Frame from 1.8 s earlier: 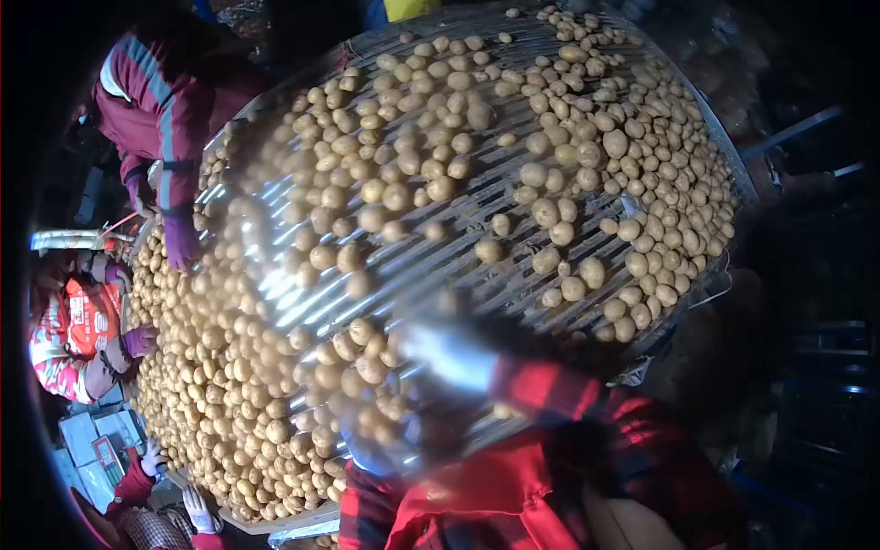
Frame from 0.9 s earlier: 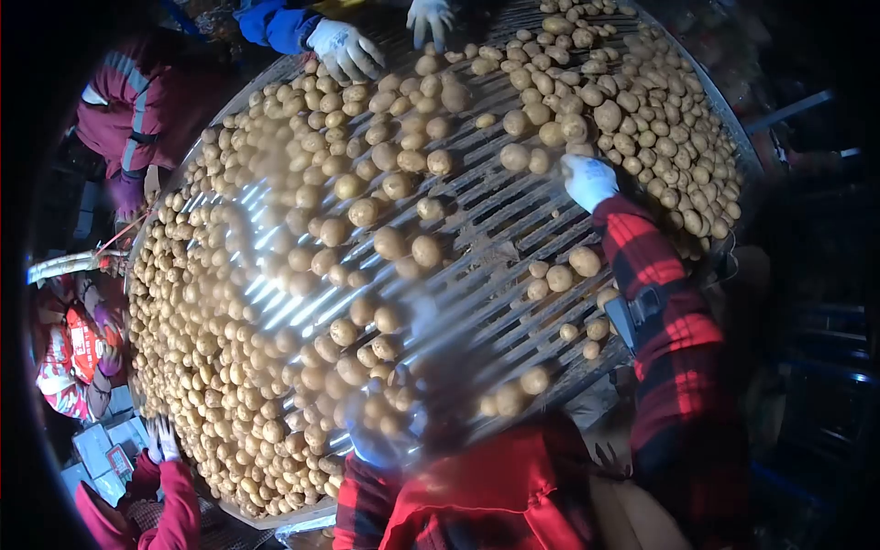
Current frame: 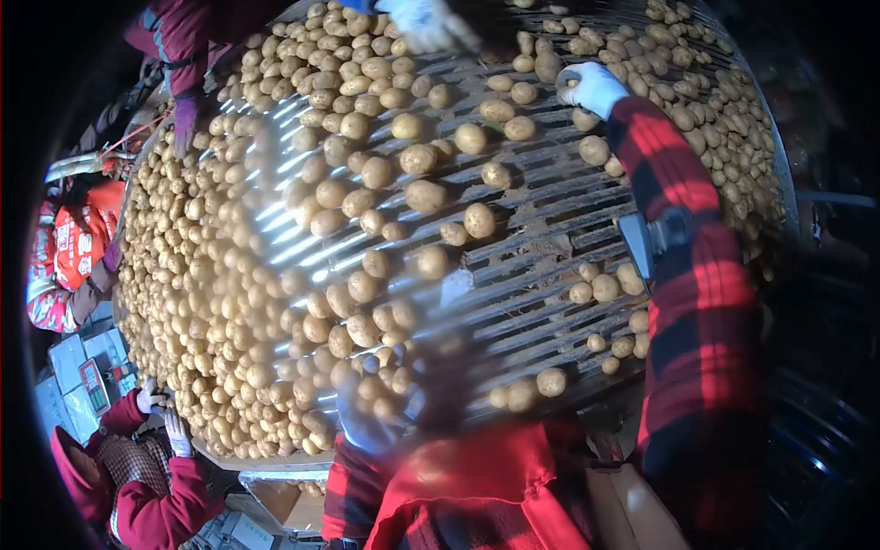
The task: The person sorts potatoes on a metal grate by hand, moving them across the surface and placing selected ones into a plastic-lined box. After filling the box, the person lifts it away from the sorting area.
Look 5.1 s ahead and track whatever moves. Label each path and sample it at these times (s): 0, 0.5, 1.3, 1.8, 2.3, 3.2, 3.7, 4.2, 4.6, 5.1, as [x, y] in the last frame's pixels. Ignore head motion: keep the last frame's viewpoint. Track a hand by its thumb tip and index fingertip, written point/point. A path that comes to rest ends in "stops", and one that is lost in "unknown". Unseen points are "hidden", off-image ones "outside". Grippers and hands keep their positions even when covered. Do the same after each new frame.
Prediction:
pile of loose potatoes: [289, 234] [289, 234] [289, 234] [289, 234] [289, 234] [225, 343] [218, 329] [185, 308] [175, 312] [179, 288]
handful of small potatoes: [382, 390] [408, 411] [358, 517] outside hidden hidden hidden hidden hidden hidden
few small potatoes: [568, 91] [628, 266] [370, 493] outside hidden hidden hidden hidden hidden hidden
left hand: [347, 382]/[369, 358] [380, 387]/[407, 381] [340, 510]/[343, 505] outside [284, 541]/[278, 527] [344, 415]/[324, 395] [322, 405]/[296, 388] [231, 364]/[206, 345] [188, 327]/[160, 335] [194, 322]/[173, 309]
right hand: [558, 94]/[557, 87] [608, 262]/[605, 237] [363, 504]/[366, 481] outside [341, 525]/[324, 510] [387, 377]/[365, 332] [323, 372]/[288, 315] [223, 325]/[193, 309] [170, 276]/[153, 273] [378, 191]/[390, 144]

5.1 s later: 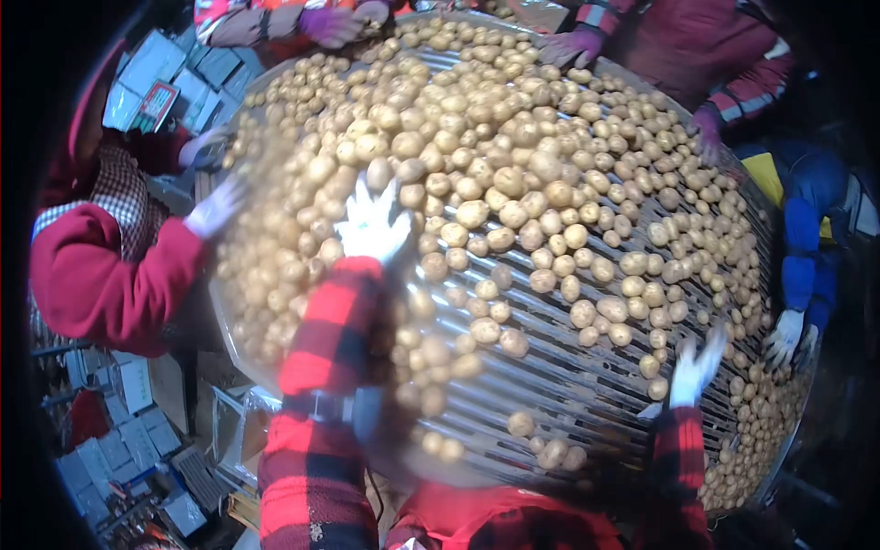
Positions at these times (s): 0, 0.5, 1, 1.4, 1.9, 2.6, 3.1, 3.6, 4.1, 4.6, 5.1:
pile of loose potatoes: [454, 179] [457, 200] [435, 216] [414, 219] [571, 198] [735, 322] [737, 345] [733, 363] [735, 385] [727, 392] [699, 302]
left hand: [404, 215]/[395, 175] [416, 412]/[416, 389] [417, 417]/[414, 391] [418, 413]/[413, 389] [409, 401]/[408, 381] [648, 502]/[658, 492] [670, 494]/[669, 488] [712, 477]/[726, 469] [762, 429]/[771, 415] [750, 440]/[752, 431] [705, 395]/[706, 385]
right hand: [692, 335]/[716, 321] [596, 273]/[625, 256] [578, 469]/[608, 434] [453, 394]/[500, 350] [565, 492]/[586, 473] [746, 481]/[751, 484] [745, 449]/[757, 440] [765, 444]/[766, 446] [759, 474]/[763, 476] [747, 455]/[752, 453] [730, 447]/[744, 434]

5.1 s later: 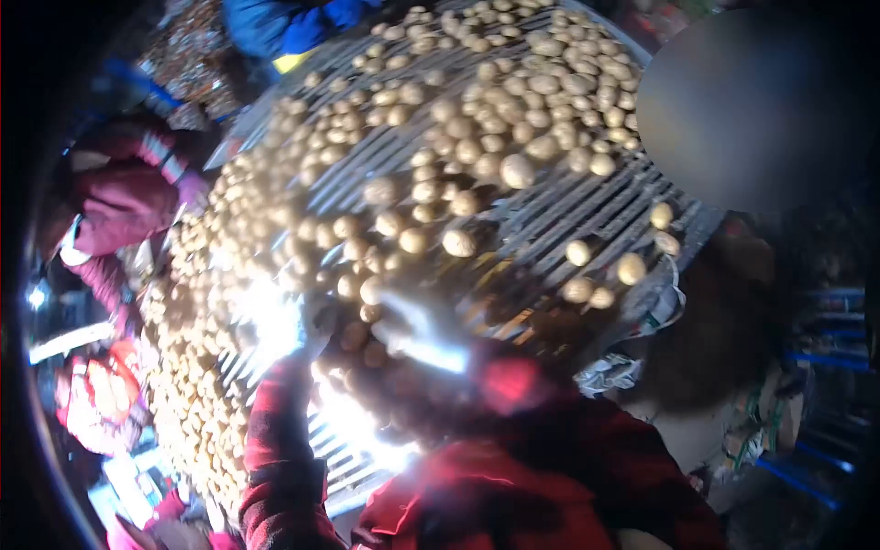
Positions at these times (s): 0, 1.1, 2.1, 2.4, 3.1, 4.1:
pile of loose potatoes: [316, 234] [249, 384] [252, 356] [249, 353] [251, 395] [262, 383]
crumpled grey scrap: [504, 230] [504, 230] [379, 331] [291, 353] [276, 364] [276, 364]
left hand: [333, 316]/[331, 304] [299, 444]/[283, 428] [333, 447]/[311, 422] [301, 411]/[275, 387] [331, 489]/[310, 477] [280, 477]/[288, 457]
right hand: [390, 318]/[390, 279] [330, 418]/[316, 393] [351, 311]/[373, 275] [298, 344]/[286, 311] [352, 426]/[320, 397] [278, 439]/[253, 422]

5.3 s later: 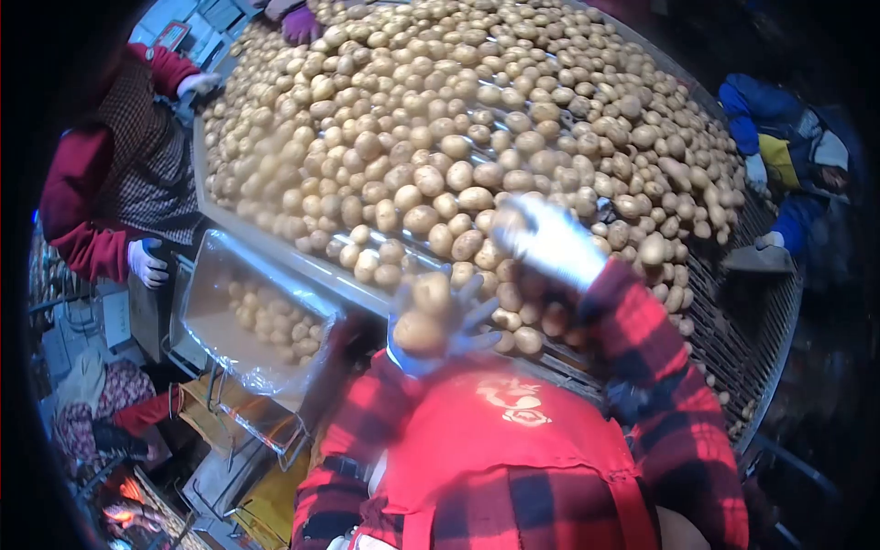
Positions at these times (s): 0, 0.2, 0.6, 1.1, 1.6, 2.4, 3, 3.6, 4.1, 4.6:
handful of large potatoes: [425, 316] [458, 352] [471, 358] [457, 369] [381, 405] hidden hidden hidden hidden hidden
oval yellow potato: hidden hidden hidden [616, 227] [484, 318] [237, 404] [239, 392] [258, 445] hidden hidden
round yellow potato: hidden hidden [568, 327] [545, 338] [513, 353] [258, 420] [248, 394] [258, 424] [257, 421] hidden
left hand: [406, 279]/[452, 262] [445, 326]/[464, 337] [466, 330]/[486, 317] [438, 349]/[450, 340] [381, 421]/[389, 400] [241, 415]/[239, 386] [220, 389]/[224, 372] [245, 435]/[244, 412] [241, 417]/[235, 410] [428, 344]/[442, 330]
right hand: [499, 231]/[508, 199] [527, 366]/[525, 326] [566, 330]/[562, 305] [610, 242]/[611, 208] [505, 311]/[470, 282] [227, 396]/[232, 380] [234, 372]/[234, 371] [225, 428]/[229, 400] [367, 365]/[363, 350] [472, 341]/[497, 304]

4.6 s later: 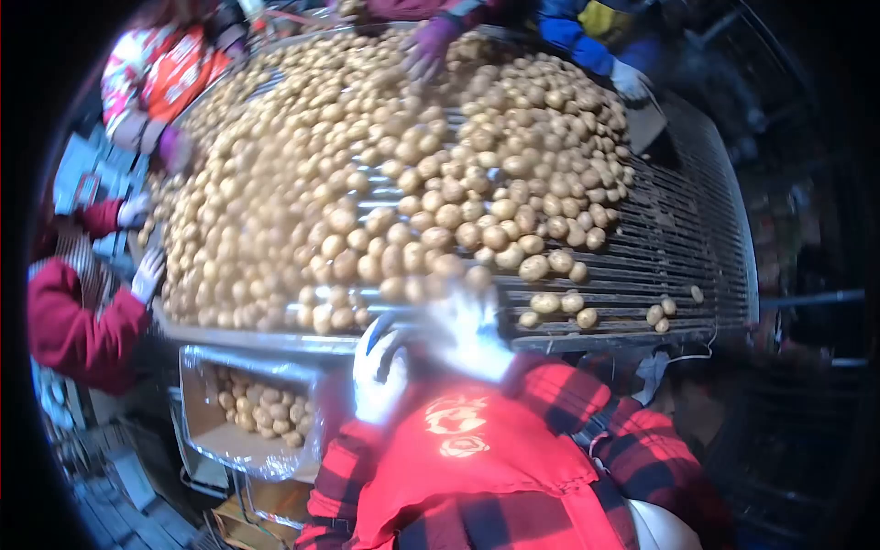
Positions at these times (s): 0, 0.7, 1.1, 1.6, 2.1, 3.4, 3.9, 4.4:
handful of yellow potatoes: hidden hidden [445, 315] [443, 311] [400, 297] [468, 296] [448, 282] [421, 299]
left hand: [395, 352]/[401, 334] [424, 310]/[430, 300] [450, 288]/[467, 294] [449, 286]/[475, 285] [425, 271]/[434, 270] [456, 294]/[483, 272] [435, 299]/[456, 267] [423, 279]/[438, 264]
right hand: [438, 340]/[443, 297] [514, 259]/[516, 231] [517, 287]/[525, 256] [527, 228]/[518, 200] [449, 304]/[443, 276] [486, 188]/[492, 164] [505, 138]/[508, 130] [447, 116]/[432, 103]

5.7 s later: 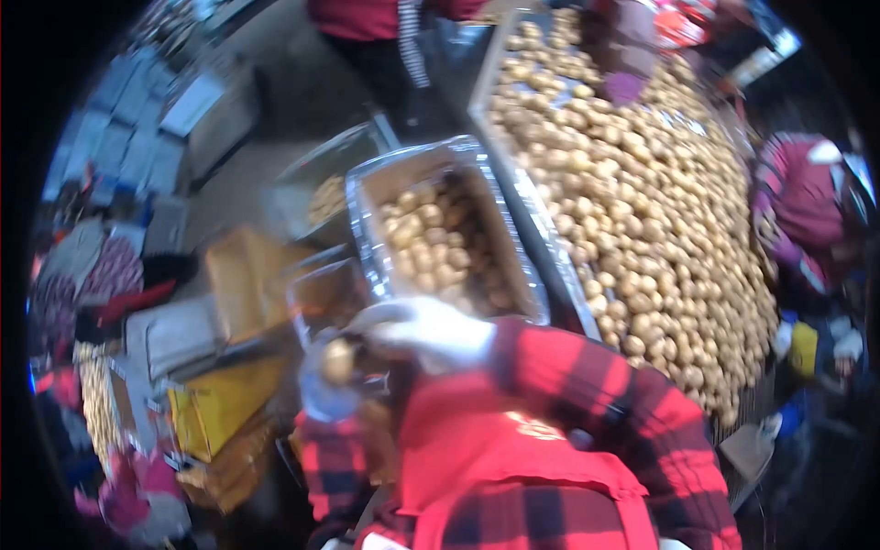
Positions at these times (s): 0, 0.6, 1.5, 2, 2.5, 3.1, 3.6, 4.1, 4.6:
pile of loose potatoes: [639, 220] [639, 220] [639, 220] [639, 220] [651, 252] [646, 248] [660, 259] [596, 219] [596, 219]
handful of yellow potatoes: hidden hidden [625, 335] [603, 342] [634, 340] [642, 346] [688, 371] [679, 374] [606, 333]
left hand: [349, 350]/[351, 334] [429, 281]/[430, 263] [632, 311]/[634, 314] [616, 331]/[625, 317] [651, 319]/[645, 325] [653, 315]/[659, 339] [700, 356]/[696, 376] [683, 369]/[684, 386] [608, 311]/[618, 324]
right hand: [378, 335]/[361, 332] [578, 346]/[592, 317] [648, 303]/[649, 281] [654, 300]/[657, 288] [662, 344]/[687, 338] [724, 374]/[735, 371] [717, 413]/[724, 414] [698, 377]/[704, 363] [695, 305]/[702, 289]

